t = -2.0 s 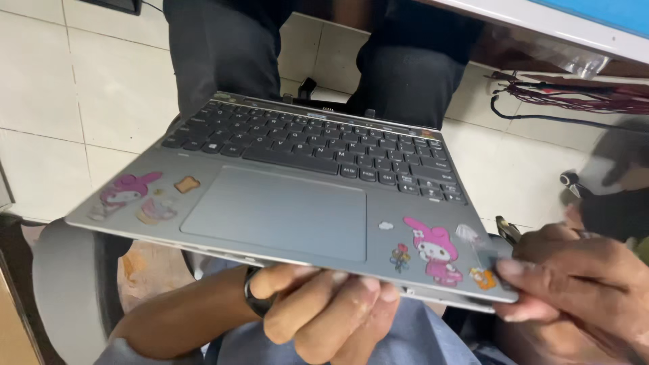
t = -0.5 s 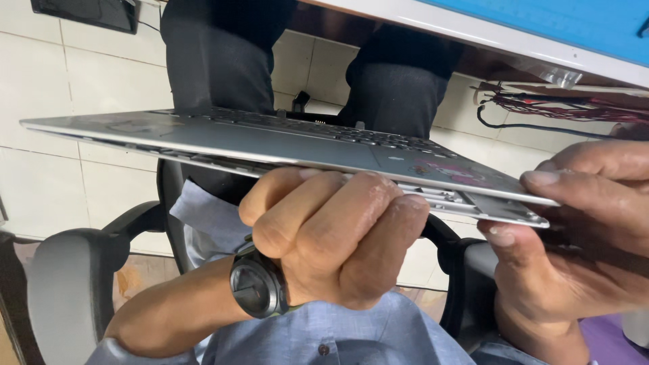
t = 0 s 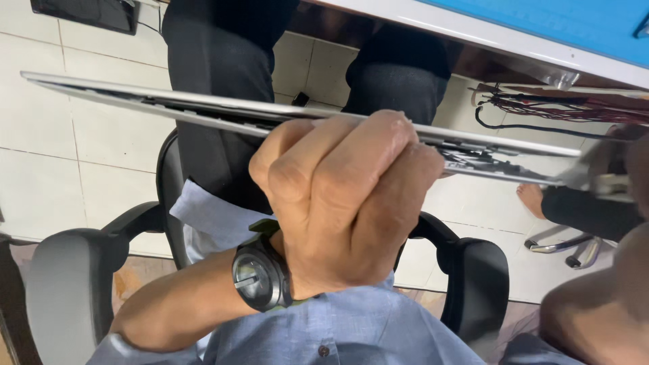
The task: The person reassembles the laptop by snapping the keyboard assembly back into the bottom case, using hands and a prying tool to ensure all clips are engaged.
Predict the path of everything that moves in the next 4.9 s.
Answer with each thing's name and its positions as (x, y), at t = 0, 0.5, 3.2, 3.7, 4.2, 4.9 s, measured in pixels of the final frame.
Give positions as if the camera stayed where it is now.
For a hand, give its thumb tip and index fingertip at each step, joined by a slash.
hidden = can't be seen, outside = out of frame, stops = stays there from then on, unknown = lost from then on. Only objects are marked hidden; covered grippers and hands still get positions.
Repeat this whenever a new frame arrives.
silver laptop keyboard assembly: (299, 112) (304, 103) (295, 140) (282, 131) (350, 31) (322, 73)
silver laptop bottom cover: (299, 138) (298, 131) (289, 163) (279, 157) (292, 153) (303, 181)
yellow-handled prying knife: (598, 185) hidden hidden hidden hidden outside
left hand: (383, 131)/(435, 154) (403, 127)/(438, 144) (397, 201)/(435, 197) (399, 191)/(439, 188) (421, 217)/(445, 222) (407, 246)/(429, 245)

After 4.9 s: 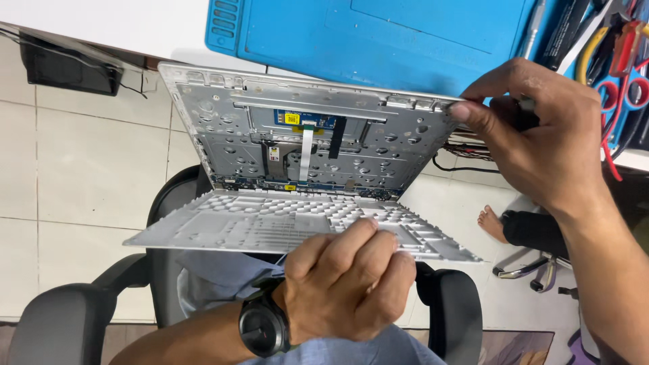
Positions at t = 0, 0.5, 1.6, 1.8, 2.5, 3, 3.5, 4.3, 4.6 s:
silver laptop keyboard assembly: (309, 137) (310, 135) (301, 168) (302, 169) (303, 168) (307, 164) (298, 167) stops
silver laptop bottom cover: (302, 223) (317, 178) (317, 155) (314, 161) (314, 155) (316, 156) (302, 227) outside outside
yellow-handled prying knife: (527, 104) hidden (568, 134) (575, 127) (560, 124) (571, 125) (604, 193) outside outside
left hand: (388, 268)/(404, 266) (422, 189)/(416, 182) (412, 192)/(403, 189) (408, 199)/(406, 194) (399, 195)/(408, 189) (403, 192)/(407, 186) (414, 302)/(412, 285) outside outside
right hand: (448, 114)/(468, 111) (484, 97)/(491, 46) (451, 139)/(442, 140) (451, 134)/(442, 138) (433, 136)/(428, 136) (445, 134)/(434, 145) unknown

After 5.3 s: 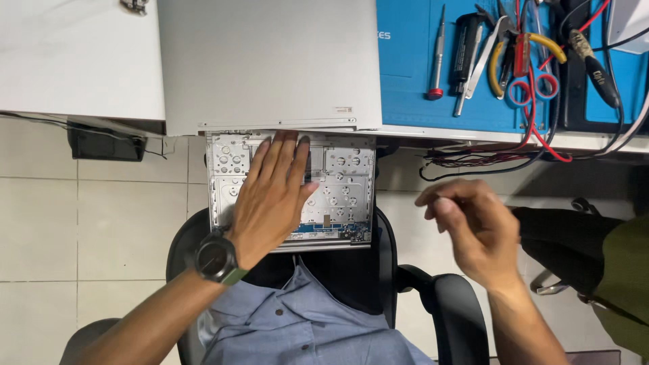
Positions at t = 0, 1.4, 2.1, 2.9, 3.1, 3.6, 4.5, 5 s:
silver laptop keyboard assembly: (291, 189) (286, 254) (283, 254) (284, 251) (285, 249) (284, 249) (288, 258) (286, 243)
yellow-handled prying knife: hidden (428, 191) (423, 204) (427, 197) (439, 195) hidden hidden hidden
left hand: (319, 192)/(307, 153) (337, 220)/(318, 211) (338, 220)/(320, 212) (343, 224)/(324, 216) (343, 226)/(321, 215) (376, 292)/(369, 280) (233, 249)/(207, 239) (324, 222)/(305, 208)
right hand: (446, 212)/(444, 209) (371, 217)/(362, 216) (367, 220)/(361, 219) (378, 225)/(363, 220) (387, 224)/(382, 218) (402, 230)/(419, 236) (368, 229)/(385, 214) (385, 201)/(384, 203)

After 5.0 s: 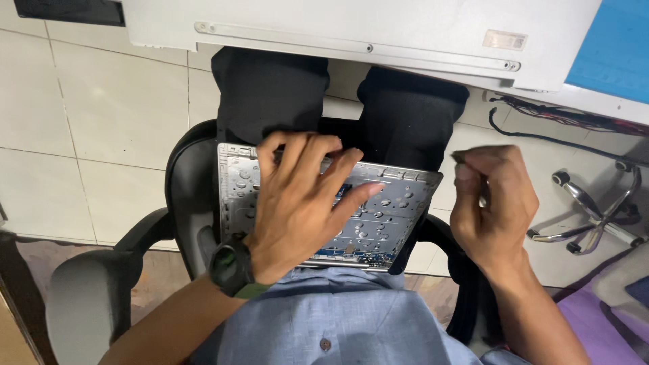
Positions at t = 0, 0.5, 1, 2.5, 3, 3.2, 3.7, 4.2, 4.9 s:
yellow-handled prying knife: hidden (524, 176) (524, 171) (521, 196) (518, 203) (519, 202) (527, 195) (525, 201) (539, 164)
left hand: (380, 193)/(354, 163) (394, 182)/(365, 170) (395, 185)/(362, 176) (396, 184)/(363, 169) stops
right hand: (469, 170)/(466, 172) (424, 184)/(422, 173) (424, 184)/(423, 175) (433, 184)/(412, 177) (423, 193)/(414, 180) (425, 193)/(413, 181) (436, 187)/(411, 177) (429, 188)/(414, 191) (436, 173)/(414, 179)

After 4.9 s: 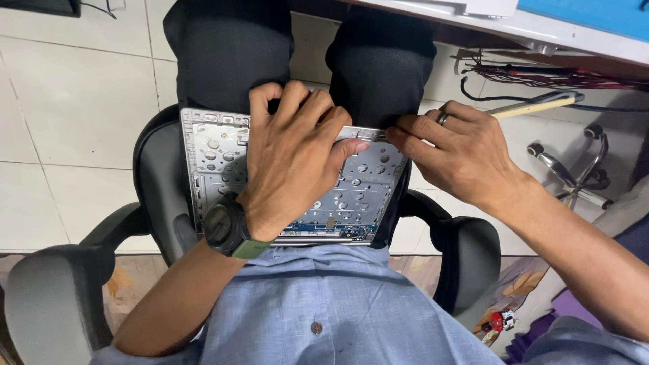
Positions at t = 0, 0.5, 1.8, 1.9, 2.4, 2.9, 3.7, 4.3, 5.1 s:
yellow-handled prying knife: (512, 112) (505, 109) (499, 150) (500, 155) (451, 140) (502, 166) (523, 153) (477, 126) (456, 167)
left hand: (374, 149)/(338, 132) (371, 148)/(337, 131) (371, 150)/(339, 131) (371, 149)/(338, 131) (372, 151)/(339, 133) (370, 148)/(345, 132) (371, 151)/(345, 136) (371, 155)/(352, 140) (386, 157)/(371, 142)
right hand: (413, 133)/(392, 141) (397, 136)/(393, 141) (409, 149)/(394, 148) (405, 150)/(394, 151) (409, 142)/(408, 137) (406, 150)/(393, 142) (409, 147)/(395, 150) (436, 126)/(439, 126) (433, 160)/(431, 160)

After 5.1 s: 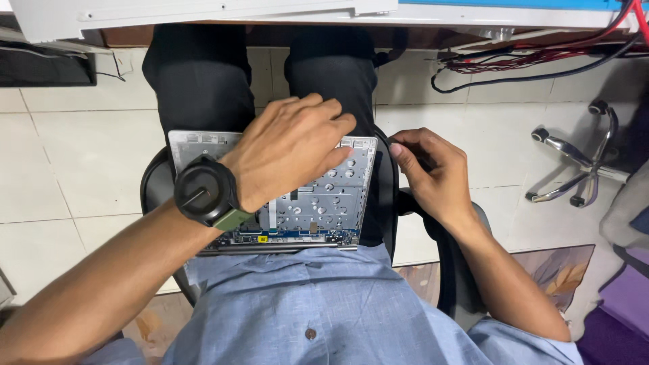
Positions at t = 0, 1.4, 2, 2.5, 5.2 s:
silver laptop keyboard assembly: (276, 191) (271, 193) (268, 195) (272, 194) (260, 162)
yellow-handled prying knife: (418, 154) (456, 167) (421, 140) (410, 155) outside
left hand: (350, 155)/(334, 144) (350, 141)/(326, 154) (349, 137)/(327, 146) (290, 143)/(273, 134) (311, 146)/(276, 83)
right hand: (396, 152)/(395, 152) (375, 149)/(380, 152) (399, 137)/(400, 135) (391, 144)/(382, 135) outside

